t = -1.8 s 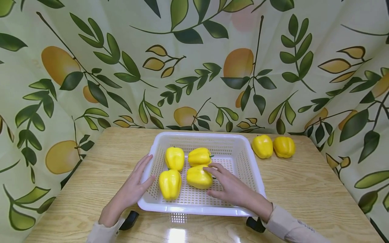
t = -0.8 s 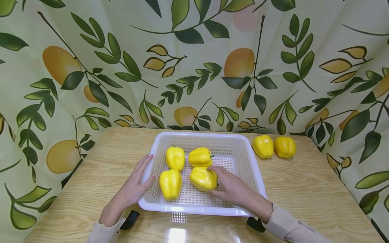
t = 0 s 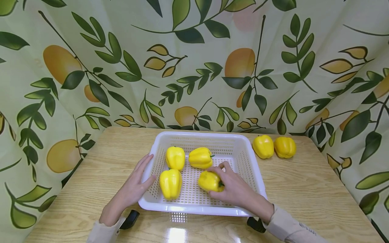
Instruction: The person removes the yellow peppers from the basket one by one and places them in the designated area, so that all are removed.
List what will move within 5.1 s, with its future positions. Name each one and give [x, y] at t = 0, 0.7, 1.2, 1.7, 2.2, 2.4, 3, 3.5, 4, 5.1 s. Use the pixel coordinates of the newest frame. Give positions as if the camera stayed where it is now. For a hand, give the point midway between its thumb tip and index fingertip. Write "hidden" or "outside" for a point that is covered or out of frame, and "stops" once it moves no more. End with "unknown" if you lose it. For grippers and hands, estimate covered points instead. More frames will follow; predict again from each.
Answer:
yellow bell pepper: [210, 182] [213, 181] [211, 180] [211, 178] [214, 175] [218, 174] [229, 169] [242, 161] [253, 157] [278, 147]
right hand: [211, 184] [210, 182] [211, 182] [213, 178] [215, 176] [218, 174] [231, 170] [244, 161] [258, 155] [283, 143]

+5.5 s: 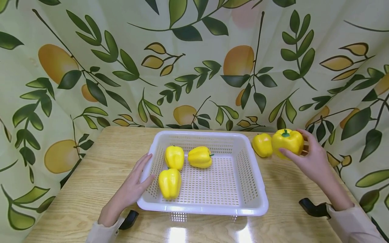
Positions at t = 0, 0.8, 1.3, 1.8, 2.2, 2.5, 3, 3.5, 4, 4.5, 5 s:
yellow bell pepper: [288, 144] [297, 143] [303, 144] [309, 143] [311, 142] [311, 143] [312, 144] [311, 147] [308, 148] stops
right hand: [294, 139] [304, 137] [310, 138] [316, 139] [320, 139] [321, 140] [322, 141] [324, 145] [319, 145] stops

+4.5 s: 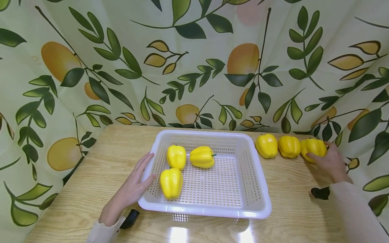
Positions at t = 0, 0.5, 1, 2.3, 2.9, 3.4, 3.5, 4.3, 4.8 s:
right hand: [325, 148] [323, 148] [324, 149] [324, 151] [323, 146] [315, 141] [313, 141] [296, 131] [281, 128]

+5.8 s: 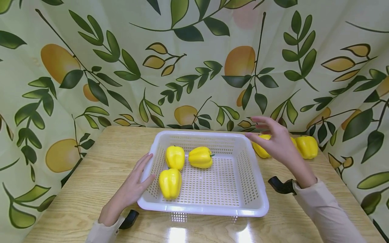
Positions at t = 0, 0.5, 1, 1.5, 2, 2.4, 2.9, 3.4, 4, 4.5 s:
right hand: [251, 127] [235, 130] [220, 135] [212, 141] [205, 143] [202, 148] [204, 154] stops

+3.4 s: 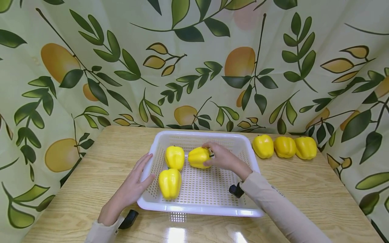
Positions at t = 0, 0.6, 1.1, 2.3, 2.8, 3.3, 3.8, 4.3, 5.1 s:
yellow bell pepper: [199, 158] [202, 157] [205, 158] [203, 152] [211, 147] [223, 148] [232, 150] [243, 150] [262, 152]
right hand: [204, 156] [204, 156] [203, 156] [206, 151] [213, 146] [226, 146] [236, 148] [248, 148] [269, 150]

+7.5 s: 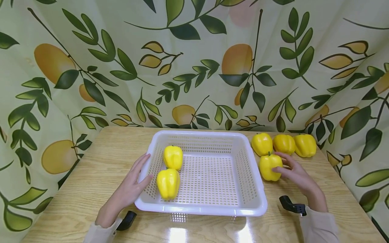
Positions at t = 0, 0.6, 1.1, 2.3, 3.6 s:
right hand: [277, 161] [279, 162] [279, 161] [285, 157] [285, 152]

